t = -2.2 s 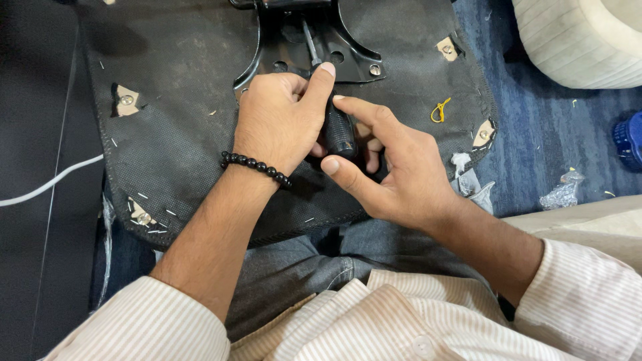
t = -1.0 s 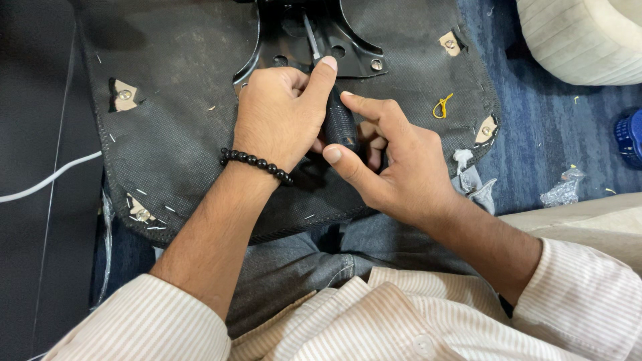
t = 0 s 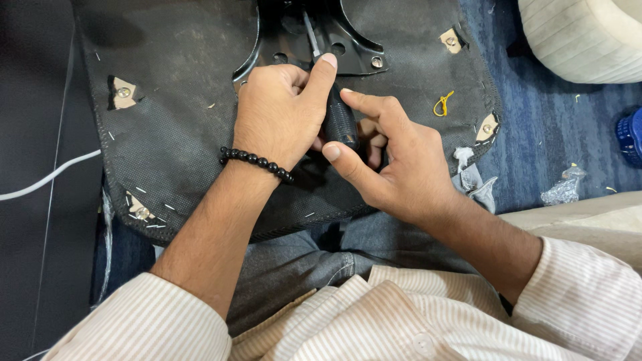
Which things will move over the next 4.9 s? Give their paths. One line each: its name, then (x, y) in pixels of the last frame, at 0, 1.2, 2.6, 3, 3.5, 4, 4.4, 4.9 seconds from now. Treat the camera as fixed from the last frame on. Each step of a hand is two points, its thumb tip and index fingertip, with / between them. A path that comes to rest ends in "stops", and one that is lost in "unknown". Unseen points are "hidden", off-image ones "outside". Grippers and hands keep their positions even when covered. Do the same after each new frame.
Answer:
left hand: (330, 57)/(326, 109) (331, 54)/(327, 105) (326, 66)/(324, 108) (325, 67)/(327, 104) (327, 66)/(327, 104) (323, 64)/(324, 97) stops
right hand: (331, 152)/(350, 94) (333, 160)/(356, 84) (334, 154)/(364, 92) (331, 158)/(347, 88) (332, 156)/(347, 86) (332, 156)/(345, 84) (331, 154)/(352, 86) (324, 159)/(352, 90)

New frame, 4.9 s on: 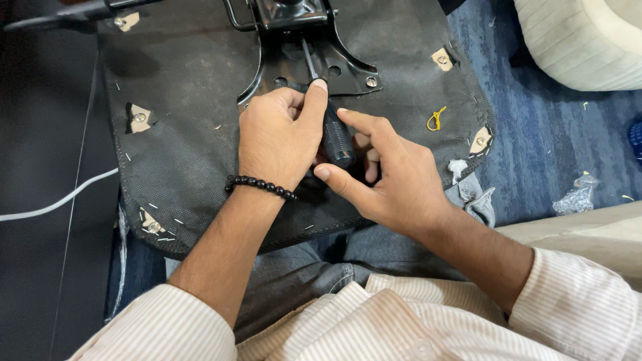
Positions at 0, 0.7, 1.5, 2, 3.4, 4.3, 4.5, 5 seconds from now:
right hand: (323, 175)/(347, 111) (329, 179)/(330, 112) (333, 176)/(331, 115) (333, 176)/(332, 115) (327, 177)/(341, 106) (326, 168)/(355, 118) (326, 168)/(360, 100) (325, 177)/(347, 100)

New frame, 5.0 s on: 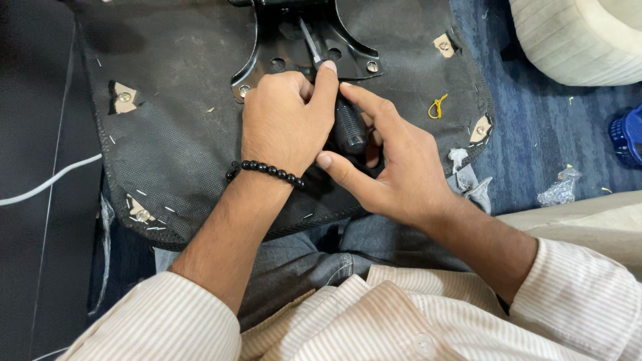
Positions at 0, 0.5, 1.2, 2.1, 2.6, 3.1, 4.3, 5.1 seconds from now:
left hand: (332, 61)/(317, 113) (341, 63)/(325, 135) (350, 73)/(333, 142) (356, 70)/(332, 139) (347, 67)/(334, 135) (346, 65)/(336, 134) (355, 69)/(340, 132) (351, 64)/(338, 133)
right hand: (325, 165)/(351, 84) (338, 140)/(366, 148) (345, 130)/(358, 156) (352, 118)/(340, 157) (349, 107)/(349, 139) (346, 110)/(349, 156) (346, 118)/(350, 151) (354, 106)/(350, 143)

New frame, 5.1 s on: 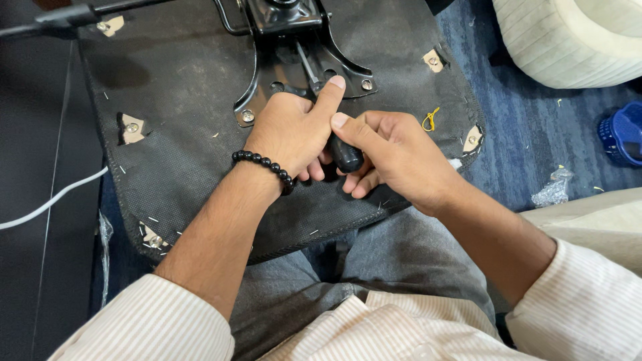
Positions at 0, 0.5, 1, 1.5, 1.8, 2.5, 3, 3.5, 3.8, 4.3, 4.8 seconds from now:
left hand: (337, 79)/(330, 145) (340, 79)/(331, 143) (332, 72)/(335, 141) (339, 78)/(336, 149) (343, 79)/(333, 166) (337, 78)/(335, 165) (336, 83)/(334, 154) stops
right hand: (342, 118)/(343, 154) (337, 110)/(344, 138) (345, 110)/(340, 156) (333, 137)/(346, 137) (350, 129)/(339, 145) (331, 151)/(349, 147) (352, 121)/(346, 172) (324, 156)/(358, 171) (345, 135)/(343, 171) (318, 162)/(346, 157) (348, 130)/(345, 174)

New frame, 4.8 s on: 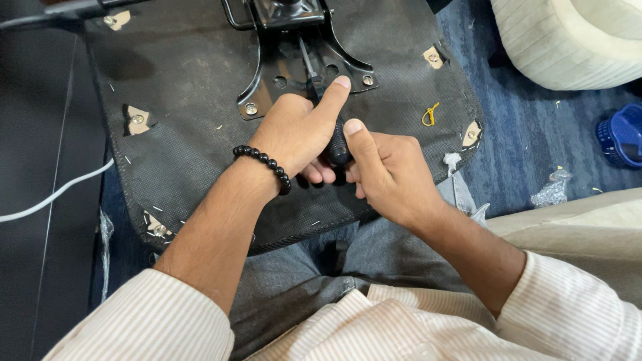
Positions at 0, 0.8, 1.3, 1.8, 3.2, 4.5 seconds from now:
right hand: (351, 127)/(347, 171) (349, 131)/(350, 156) (329, 148)/(358, 158) (341, 131)/(350, 166) (349, 119)/(347, 159) (343, 123)/(345, 130)

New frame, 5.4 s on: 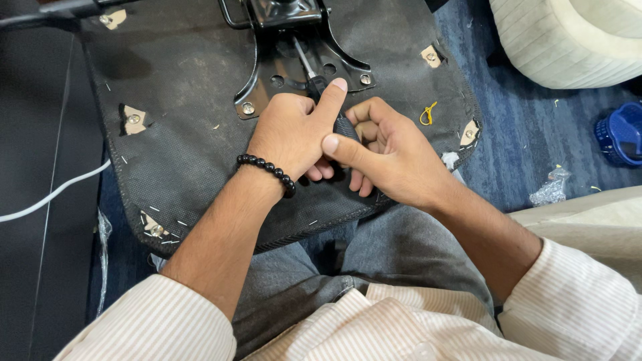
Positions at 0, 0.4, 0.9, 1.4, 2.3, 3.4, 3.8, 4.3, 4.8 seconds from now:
right hand: (333, 141)/(341, 131) (338, 125)/(350, 153) (341, 127)/(347, 161) (332, 139)/(346, 164) (341, 126)/(345, 174) (334, 127)/(339, 152) (321, 139)/(346, 162) (324, 137)/(345, 156) (340, 122)/(345, 170)

